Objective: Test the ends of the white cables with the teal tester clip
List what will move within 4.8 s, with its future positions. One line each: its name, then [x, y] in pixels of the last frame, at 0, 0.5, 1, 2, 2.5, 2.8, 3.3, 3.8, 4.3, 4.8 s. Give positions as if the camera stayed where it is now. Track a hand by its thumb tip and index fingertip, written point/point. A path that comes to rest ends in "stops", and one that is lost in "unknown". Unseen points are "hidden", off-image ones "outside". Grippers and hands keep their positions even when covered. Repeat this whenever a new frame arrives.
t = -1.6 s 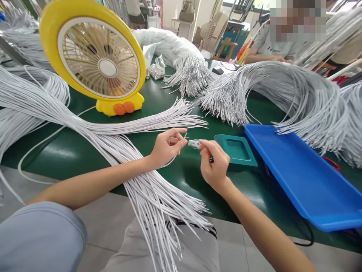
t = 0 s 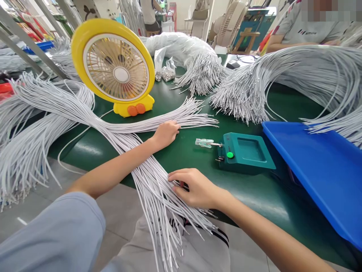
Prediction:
white cable: [182, 128] [193, 128] [183, 142] [178, 163] stops
left hand: [177, 130]/[178, 131] [185, 132]/[186, 135] [196, 142]/[193, 148] [201, 155]/[195, 156] stops
right hand: [175, 186]/[168, 186] [177, 187]/[166, 187] [194, 155]/[189, 155] [200, 148]/[200, 141] [202, 146]/[201, 142] [200, 145]/[199, 148] [203, 149]/[203, 154] [200, 147]/[200, 151] [202, 150]/[202, 154] [202, 147]/[200, 148]

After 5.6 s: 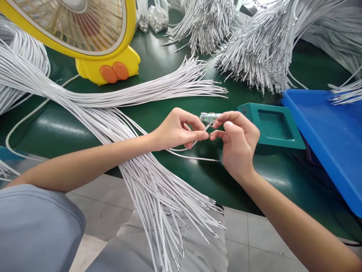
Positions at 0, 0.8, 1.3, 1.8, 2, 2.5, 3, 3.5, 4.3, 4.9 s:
white cable: [182, 150] [182, 148] [181, 150] [180, 151] [180, 151] [180, 151] [176, 149] [184, 149] [181, 148] [183, 128]
left hand: [215, 139]/[204, 137] [218, 129]/[206, 133] [216, 140]/[202, 140] [216, 141]/[201, 142] [216, 140]/[201, 141] [214, 141]/[204, 139] [211, 139]/[199, 136] [218, 144]/[208, 140] [218, 138]/[205, 135] [199, 123]/[197, 128]
right hand: [222, 119]/[216, 126] [213, 123]/[213, 129] [211, 127]/[212, 114] [209, 128]/[206, 119] [209, 127]/[207, 119] [213, 123]/[207, 125] [207, 126]/[206, 132] [212, 129]/[215, 137] [211, 123]/[208, 129] [204, 133]/[213, 140]

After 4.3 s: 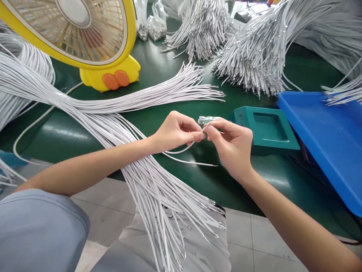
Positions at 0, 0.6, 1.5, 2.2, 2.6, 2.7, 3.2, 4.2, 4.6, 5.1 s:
white cable: [181, 151] [185, 132] [179, 150] [179, 150] [177, 147] [180, 146] [193, 176] hidden hidden [185, 171]
white cable: hidden hidden hidden hidden hidden hidden hidden [157, 100] [181, 152] [177, 150]
left hand: [215, 141]/[204, 138] [197, 127]/[196, 132] [196, 129]/[201, 119] [197, 130]/[201, 125] [202, 121]/[204, 112] [208, 126]/[211, 118] [228, 193]/[218, 193] [154, 103]/[156, 103] [212, 164]/[200, 159] [213, 129]/[203, 134]
right hand: [208, 127]/[206, 132] [203, 137]/[211, 143] [218, 125]/[220, 127] [223, 118]/[220, 116] [248, 104]/[233, 97] [245, 116]/[227, 109] [197, 145]/[187, 147] [185, 177]/[174, 178] [185, 178]/[173, 180] [214, 129]/[208, 124]

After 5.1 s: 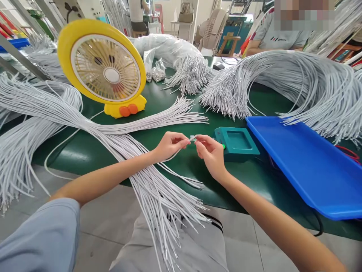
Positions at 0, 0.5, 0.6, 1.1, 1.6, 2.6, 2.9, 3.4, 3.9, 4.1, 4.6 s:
white cable: [172, 157] [175, 163] [174, 163] [175, 163] [175, 163] [175, 163] [174, 162] [174, 161] [175, 163] stops
left hand: [194, 142]/[189, 146] [193, 150]/[187, 154] [193, 151]/[187, 154] [192, 153]/[188, 155] [192, 153]/[189, 154] [191, 154]/[189, 155] [190, 152]/[189, 152] [191, 150]/[191, 150] [191, 155]/[192, 154] stops
right hand: [196, 142]/[193, 140] [190, 145]/[194, 136] [190, 146]/[192, 135] [191, 146]/[190, 140] [194, 144]/[194, 140] [193, 144]/[193, 149] [192, 145]/[192, 150] [195, 144]/[191, 142] [190, 145]/[191, 149] [191, 146]/[192, 148] [195, 146]/[193, 146]

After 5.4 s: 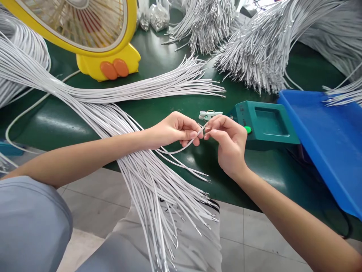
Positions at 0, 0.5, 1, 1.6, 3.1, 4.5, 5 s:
white cable: [181, 150] [180, 150] [181, 151] [171, 143] [176, 143] [172, 141] [191, 168]
left hand: [206, 139]/[203, 139] [207, 139]/[200, 138] [210, 141]/[201, 140] [198, 117]/[195, 122] [198, 121]/[205, 111] [198, 112]/[201, 101] [223, 183]/[217, 181]
right hand: [209, 125]/[210, 135] [204, 126]/[203, 133] [204, 132]/[203, 136] [211, 124]/[211, 130] [217, 121]/[223, 119] [247, 94]/[234, 84] [195, 132]/[185, 130]

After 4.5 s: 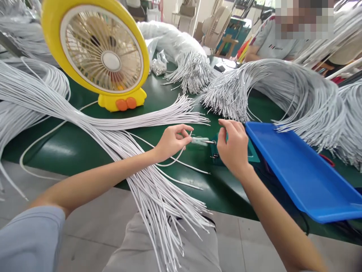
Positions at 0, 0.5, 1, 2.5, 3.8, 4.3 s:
white cable: [174, 161] [192, 179] [191, 186] hidden hidden hidden
white cable: hidden hidden hidden [206, 166] [182, 169] [184, 171]
left hand: [192, 139]/[194, 131] [213, 188]/[209, 188] [199, 166]/[194, 165] [225, 168]/[215, 176] [203, 155]/[199, 155] [206, 149]/[200, 155]
right hand: [222, 129]/[214, 122] [190, 153]/[182, 152] [181, 174]/[174, 174] [184, 160]/[183, 170] [208, 141]/[208, 144] [200, 144]/[199, 146]

